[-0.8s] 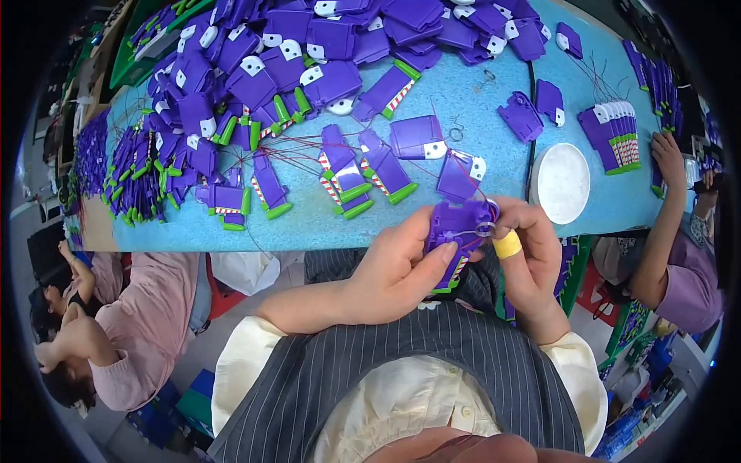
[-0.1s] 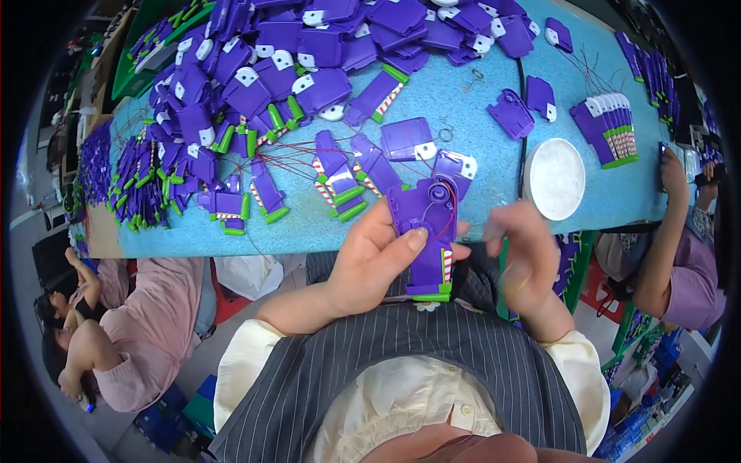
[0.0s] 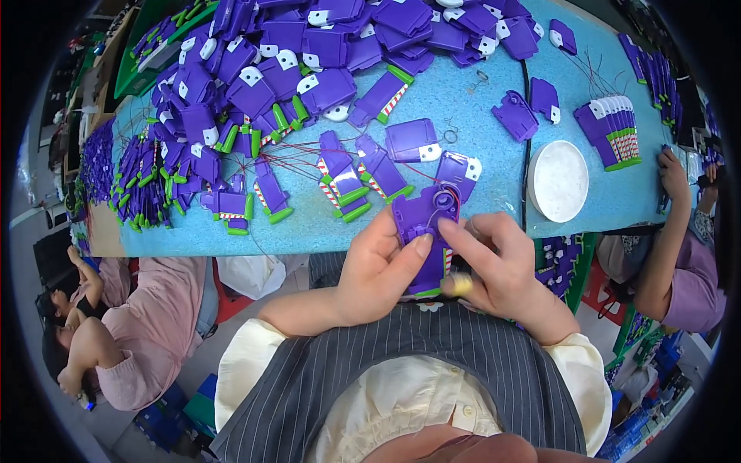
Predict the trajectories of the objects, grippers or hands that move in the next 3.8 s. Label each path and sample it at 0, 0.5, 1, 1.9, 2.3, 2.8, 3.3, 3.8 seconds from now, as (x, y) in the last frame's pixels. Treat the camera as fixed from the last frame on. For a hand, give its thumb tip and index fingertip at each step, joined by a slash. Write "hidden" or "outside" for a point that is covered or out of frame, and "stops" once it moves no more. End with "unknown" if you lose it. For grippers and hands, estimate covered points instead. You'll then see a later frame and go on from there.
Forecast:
purple toy wing assembly with green tip and red wire: (427, 237) (412, 244) (425, 274) (431, 279) (445, 261) (441, 237) (608, 121) (610, 138)
purple cover plate with white corner: (459, 175) (459, 175) (452, 262) (443, 260) (440, 248) (434, 225) (612, 104) (608, 124)
purple plastic housing shell: (515, 116) (515, 116) (515, 116) (515, 116) (515, 116) (515, 116) (515, 116) (529, 122)
left hand: (422, 238)/(437, 202) (406, 246)/(419, 209) (425, 286)/(441, 238) (435, 270)/(438, 252) (433, 253)/(438, 236) (429, 233)/(430, 216) (511, 162)/(508, 103) (512, 140)/(518, 119)
right hand: (445, 287)/(448, 229) (458, 261)/(446, 221) (469, 263)/(464, 234) (457, 258)/(467, 246) (455, 263)/(467, 239) (453, 252)/(454, 246) (607, 138)/(612, 127) (610, 132)/(625, 116)

